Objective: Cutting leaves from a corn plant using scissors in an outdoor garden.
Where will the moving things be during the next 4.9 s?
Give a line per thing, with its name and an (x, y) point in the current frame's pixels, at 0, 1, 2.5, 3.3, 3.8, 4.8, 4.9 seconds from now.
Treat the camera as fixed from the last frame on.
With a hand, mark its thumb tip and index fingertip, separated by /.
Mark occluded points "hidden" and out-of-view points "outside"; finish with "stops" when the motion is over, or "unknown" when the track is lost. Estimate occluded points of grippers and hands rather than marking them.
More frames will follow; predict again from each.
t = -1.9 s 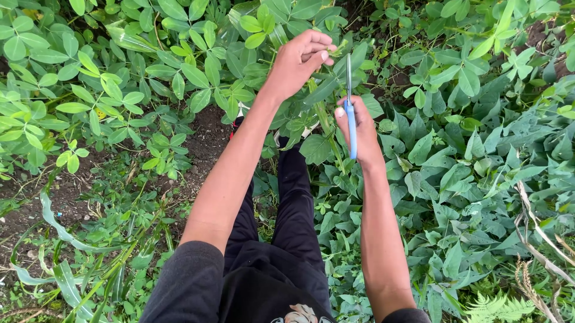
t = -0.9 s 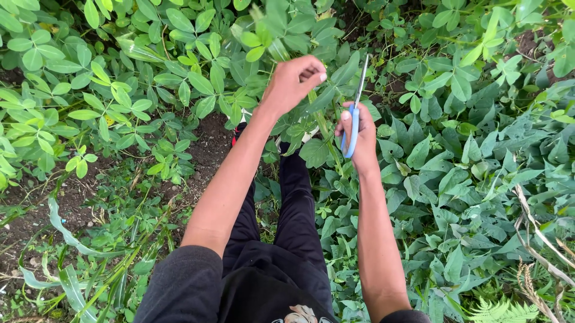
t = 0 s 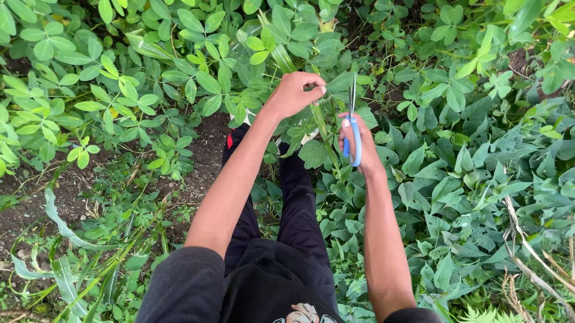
blue-handled scissors: (352, 120) (345, 117) (340, 114) (333, 116) (331, 118) (335, 116) (340, 115)
left hand: (323, 92)/(324, 88) (317, 88)/(317, 88) (319, 76)/(319, 75) (321, 85)/(321, 84) (321, 83)/(322, 82) (320, 80)/(315, 70) (322, 81)/(320, 71)
right hand: (342, 122)/(338, 118) (334, 121)/(333, 117) (332, 124)/(330, 111) (326, 124)/(322, 112) (322, 126)/(320, 114) (326, 125)/(325, 116) (330, 123)/(329, 115)

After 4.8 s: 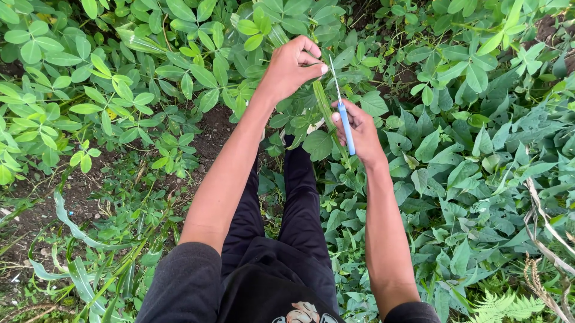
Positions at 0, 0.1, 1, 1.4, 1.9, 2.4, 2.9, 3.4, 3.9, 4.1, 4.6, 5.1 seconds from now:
blue-handled scissors: (341, 106) (346, 104) (354, 98) (353, 101) (351, 103) (346, 95) (343, 91) (342, 91) (337, 98) (337, 93) (333, 98) (327, 94)
left hand: (324, 68)/(318, 56) (326, 68)/(323, 58) (326, 51)/(329, 43) (324, 48)/(327, 40) (325, 51)/(325, 44) (324, 50)/(327, 40) (326, 50)/(328, 44) (328, 58)/(330, 48) (327, 54)/(328, 45) (326, 56)/(328, 46) (323, 51)/(323, 42) (316, 58)/(315, 54)
right hand: (332, 117)/(330, 107) (336, 114)/(335, 106) (345, 104)/(340, 97) (341, 108)/(339, 96) (341, 110)/(339, 99) (336, 102)/(333, 93) (331, 98)/(330, 91) (330, 100)/(331, 91) (327, 104)/(326, 96) (326, 101)/(324, 95) (322, 103)/(321, 98) (317, 97)/(315, 99)

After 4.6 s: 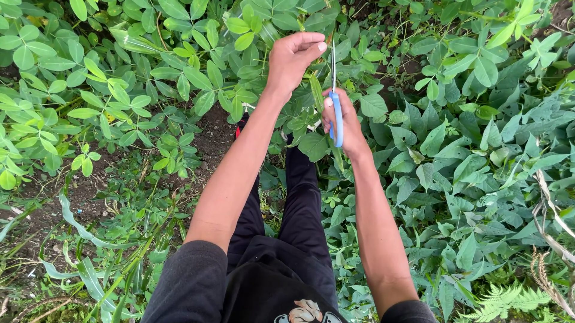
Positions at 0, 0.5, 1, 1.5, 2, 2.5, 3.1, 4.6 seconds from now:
blue-handled scissors: (334, 95) (327, 91) (339, 124) (373, 208) (453, 292) outside (478, 217) (368, 150)
left hand: (323, 46)/(322, 36) (316, 53)/(314, 49) (297, 72)/(296, 69) (275, 132)/(283, 125) (307, 180)/(319, 168) (394, 170)/(399, 155) (282, 239)/(289, 220) (328, 137)/(324, 130)
right hand: (323, 100)/(322, 96) (317, 94)/(316, 96) (330, 127)/(323, 118) (360, 215)/(369, 186) (441, 306)/(466, 258) outside (463, 239)/(453, 193) (364, 157)/(357, 145)

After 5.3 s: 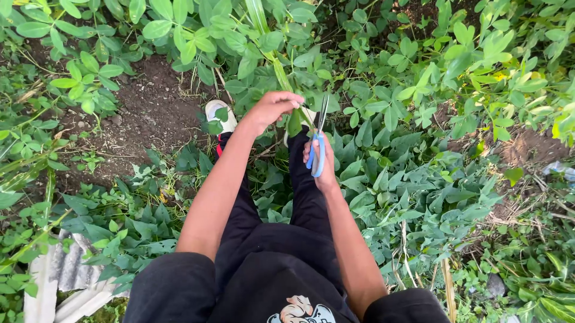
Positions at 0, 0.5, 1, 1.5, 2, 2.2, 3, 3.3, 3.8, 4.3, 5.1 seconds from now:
blue-handled scissors: (319, 137) (331, 132) (323, 129) (323, 127) (322, 126) (322, 129) (319, 128) (316, 128) (319, 127) (316, 125) (313, 122)
left hand: (297, 105)/(302, 102) (294, 88)/(296, 85) (292, 93)/(294, 89) (289, 87)/(290, 84) (293, 94)/(294, 91) (292, 93)/(293, 90) (294, 96)/(296, 92) (295, 96)/(296, 92) (288, 88)/(288, 83) (296, 94)/(295, 90) (299, 91)/(299, 88)
right hand: (314, 140)/(311, 131) (324, 138)/(321, 126) (317, 137)/(314, 128) (317, 133)/(315, 124) (315, 133)/(311, 125) (316, 135)/(311, 127) (313, 134)/(308, 128) (310, 136)/(306, 131) (312, 134)/(308, 126) (310, 130)/(306, 125) (307, 128)/(304, 122)

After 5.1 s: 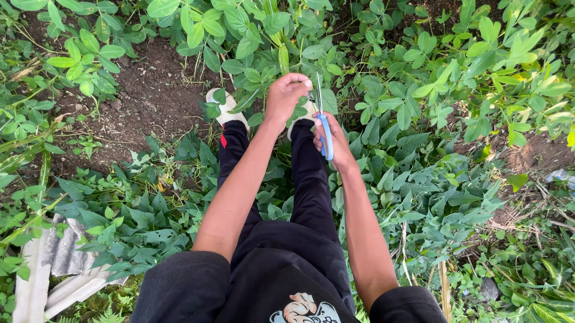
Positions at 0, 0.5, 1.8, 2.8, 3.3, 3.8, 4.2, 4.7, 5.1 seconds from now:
blue-handled scissors: (322, 118) (322, 120) (308, 118) (326, 142) (355, 202) (476, 250) outside outside outside
left hand: (309, 84)/(308, 80) (306, 84)/(304, 81) (293, 92)/(286, 74) (274, 106)/(271, 93) (289, 148)/(294, 134) (424, 188)/(429, 173) (568, 229)/(571, 218) outside (496, 155)/(496, 129)
right hand: (315, 123)/(312, 117) (317, 126)/(312, 121) (303, 123)/(299, 119) (318, 146)/(315, 135) (348, 206)/(352, 180) (477, 255)/(479, 227) outside outside outside

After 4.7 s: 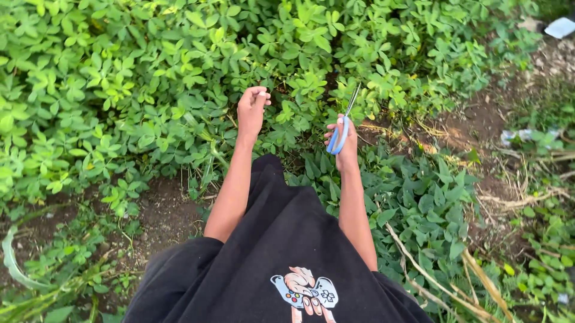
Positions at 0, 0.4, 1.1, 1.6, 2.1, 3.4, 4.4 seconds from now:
blue-handled scissors: (345, 120) (301, 100) (237, 83) (247, 57) (242, 68) (232, 90) (228, 93)
left hand: (263, 93)/(265, 90) (219, 94)/(221, 90) (162, 91)/(166, 89) (182, 63)/(183, 61) (186, 63)/(186, 61) (210, 73)/(207, 72) (208, 73)/(207, 74)
right hand: (341, 120)/(338, 114) (295, 100)/(294, 96) (230, 85)/(231, 80) (241, 58)/(239, 55) (237, 70)/(235, 66) (228, 93)/(228, 91) (225, 97)/(225, 94)

